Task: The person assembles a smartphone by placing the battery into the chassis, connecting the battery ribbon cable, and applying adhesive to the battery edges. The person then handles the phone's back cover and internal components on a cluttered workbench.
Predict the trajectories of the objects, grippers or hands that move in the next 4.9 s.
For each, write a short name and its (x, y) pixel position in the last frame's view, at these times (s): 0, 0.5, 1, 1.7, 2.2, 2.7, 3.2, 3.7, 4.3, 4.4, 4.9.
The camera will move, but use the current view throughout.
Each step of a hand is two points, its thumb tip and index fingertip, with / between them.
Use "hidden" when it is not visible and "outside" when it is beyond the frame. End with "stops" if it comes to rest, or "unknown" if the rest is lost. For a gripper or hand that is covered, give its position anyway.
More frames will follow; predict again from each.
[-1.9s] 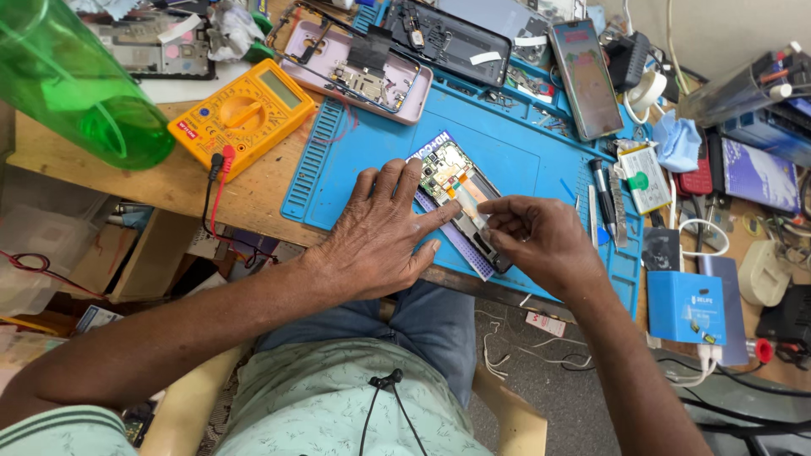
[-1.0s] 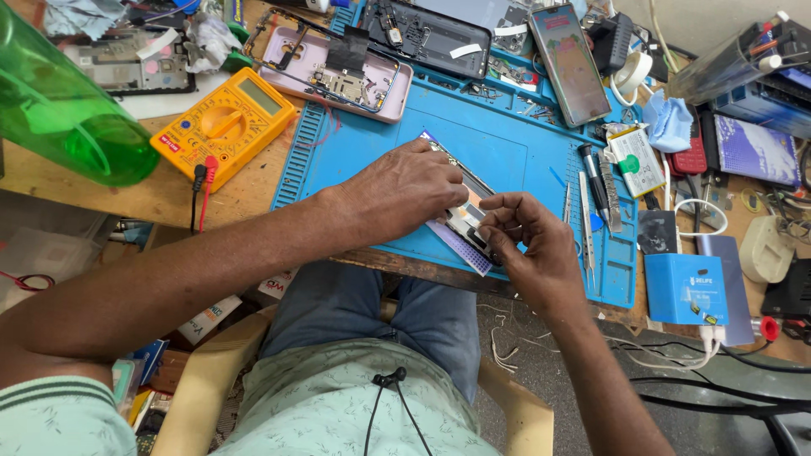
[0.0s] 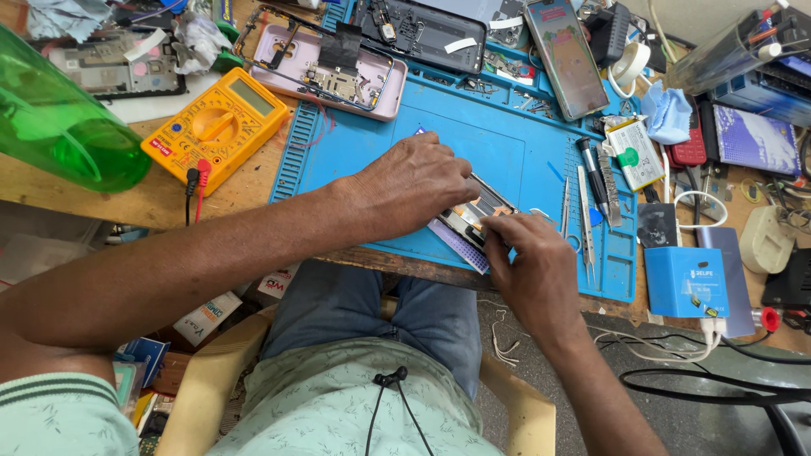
open smartphone chassis: (474, 208) (475, 196) (478, 201) (473, 201) (466, 203) (461, 197) (477, 205) (479, 203) (461, 189) (450, 178) (442, 179)
light blue cleaning cloth: (667, 113) (667, 113) (667, 113) (667, 113) (667, 113) (667, 113) (667, 113) (679, 119) (499, 186) (475, 191) (459, 184)
left hand: (449, 200)/(458, 199) (439, 205)/(440, 202) (434, 218)/(432, 210) (414, 232)/(445, 216) (403, 242)/(441, 218) (405, 241)/(442, 216) (425, 244)/(456, 216) (429, 234)/(456, 221) (427, 247)/(450, 218) stops
right hand: (487, 235)/(486, 221) (482, 253)/(477, 230) (486, 256)/(481, 239) (484, 272)/(476, 242) (479, 259)/(481, 204) (483, 247)/(486, 198) (671, 202)/(684, 180) (697, 138)/(704, 118) (564, 208)/(559, 187) (502, 226)/(491, 193) (485, 216)/(465, 189)

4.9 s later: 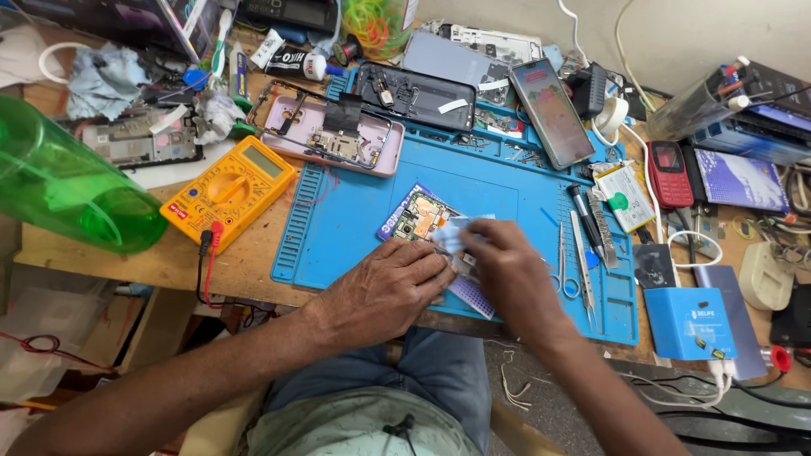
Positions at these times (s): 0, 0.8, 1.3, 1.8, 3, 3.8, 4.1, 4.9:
open smartphone chassis: (441, 236) (459, 248) (460, 248) (472, 265) (464, 257) (464, 257) (451, 254) (468, 264)
white Vivo battery with green tab: (626, 198) (626, 198) (626, 198) hidden (749, 157) (706, 170) (540, 218) (605, 253)
light blue cleaning cloth: (456, 236) (544, 198) (452, 208) (630, 231) (665, 162) (611, 205) stops
left hand: (427, 302)/(450, 273) (431, 303)/(449, 271) (438, 302)/(448, 272) (449, 312)/(473, 279) (417, 267)/(442, 232) (571, 207)/(572, 196) (445, 230)/(447, 218) (487, 248)/(495, 240)
right hand: (483, 266)/(462, 242) (561, 207)/(555, 190) (508, 246)/(493, 228) (709, 229)/(699, 199) (756, 173)/(778, 158) (698, 192)/(711, 165) (563, 229)/(557, 200) (624, 265)/(632, 241)

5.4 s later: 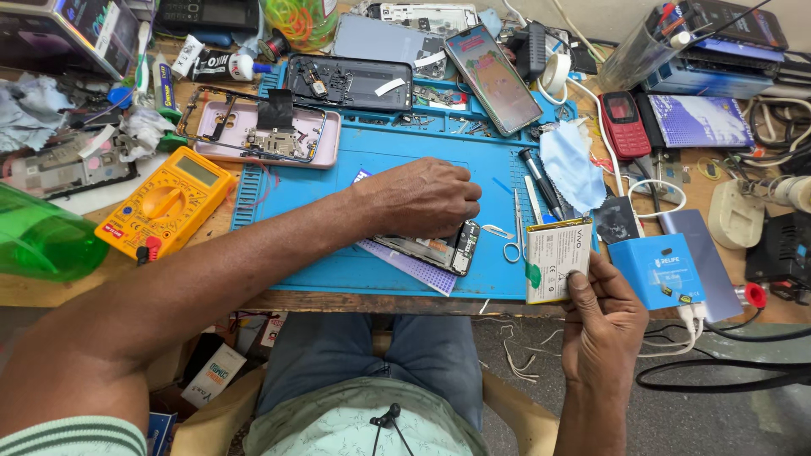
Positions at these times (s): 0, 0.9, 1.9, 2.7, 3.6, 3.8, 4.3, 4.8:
open smartphone chassis: (428, 243) (417, 232) (410, 228) stops
white Vivo battery with green tab: (559, 261) (535, 250) (425, 226) (422, 230) stops
left hand: (458, 219)/(453, 214) (446, 154)/(449, 156) (363, 248)/(363, 204) (363, 247)/(362, 203) (358, 253)/(368, 218) (360, 256)/(371, 216) (377, 272)/(388, 218) (370, 255)/(378, 203)
right hand: (577, 275)/(586, 249) (549, 260)/(561, 232) (444, 218)/(435, 199) (431, 235)/(432, 203) (460, 247)/(459, 204) (451, 289)/(477, 217) (429, 299)/(446, 227) (435, 261)/(435, 216)

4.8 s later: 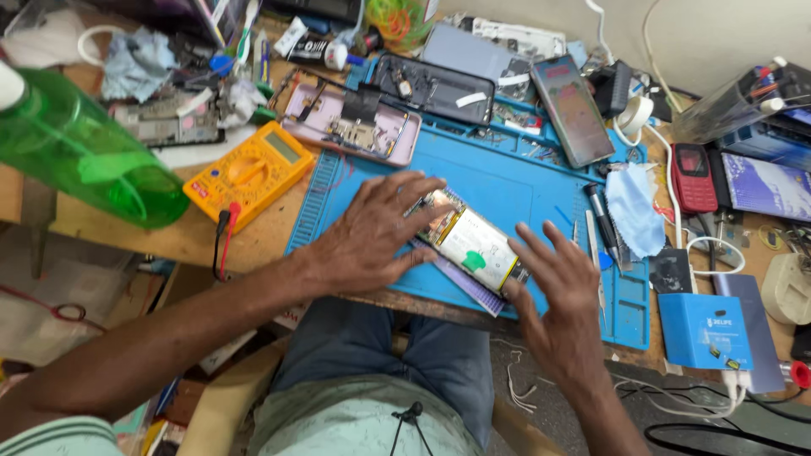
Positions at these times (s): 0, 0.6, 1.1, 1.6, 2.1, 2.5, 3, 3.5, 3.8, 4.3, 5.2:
left hand: (433, 264)/(451, 215) (432, 255)/(441, 208) (432, 248)/(441, 203) (429, 248)/(443, 206) (429, 246)/(443, 207) (430, 245)/(442, 205) (428, 243)/(441, 201) (427, 243)/(440, 203) (428, 252)/(444, 207) (445, 256)/(467, 202) (443, 255)/(456, 208)
right hand: (497, 284)/(506, 239) (479, 227)/(461, 208) (481, 228)/(459, 204) (487, 233)/(462, 210) (485, 223)/(461, 206) (488, 221)/(463, 202) (485, 229)/(457, 205) (487, 221)/(458, 201) (510, 218)/(494, 193) (478, 282)/(494, 226) (477, 262)/(484, 251)

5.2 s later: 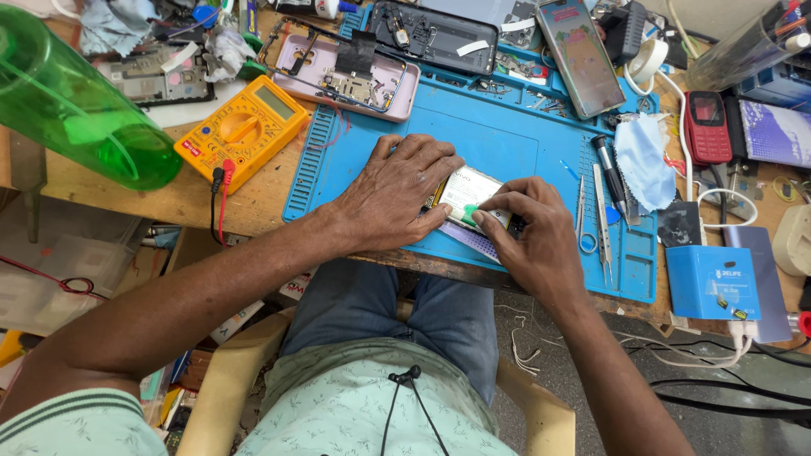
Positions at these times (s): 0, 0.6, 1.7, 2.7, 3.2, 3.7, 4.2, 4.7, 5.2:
left hand: (443, 214)/(456, 165) (446, 215)/(454, 164) (485, 234)/(487, 228) (497, 243)/(494, 235) stops
right hand: (478, 221)/(485, 210) (505, 208)/(504, 196) (565, 227)/(557, 217) (523, 262)/(526, 247) (511, 263)/(513, 248) (510, 262)/(510, 247) stops

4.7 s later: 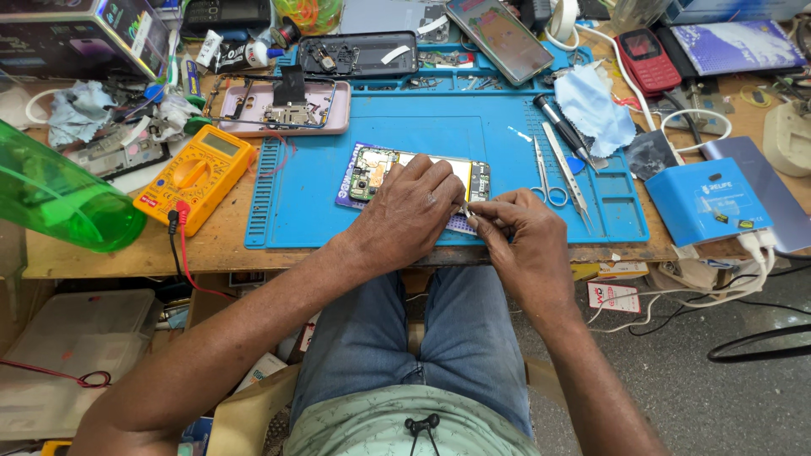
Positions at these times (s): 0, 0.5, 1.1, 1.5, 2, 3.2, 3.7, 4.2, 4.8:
small white adhesive strip: (468, 212) (467, 210) (485, 213) (475, 221) (470, 219) (468, 219) (466, 217) stops
right hand: (471, 218)/(471, 203) (472, 223)/(470, 205) (488, 231)/(493, 199) (479, 235)/(481, 216) (477, 234)/(476, 217) (472, 231)/(470, 215) (472, 230)/(471, 213) (473, 232)/(472, 215) (472, 226)/(470, 211)

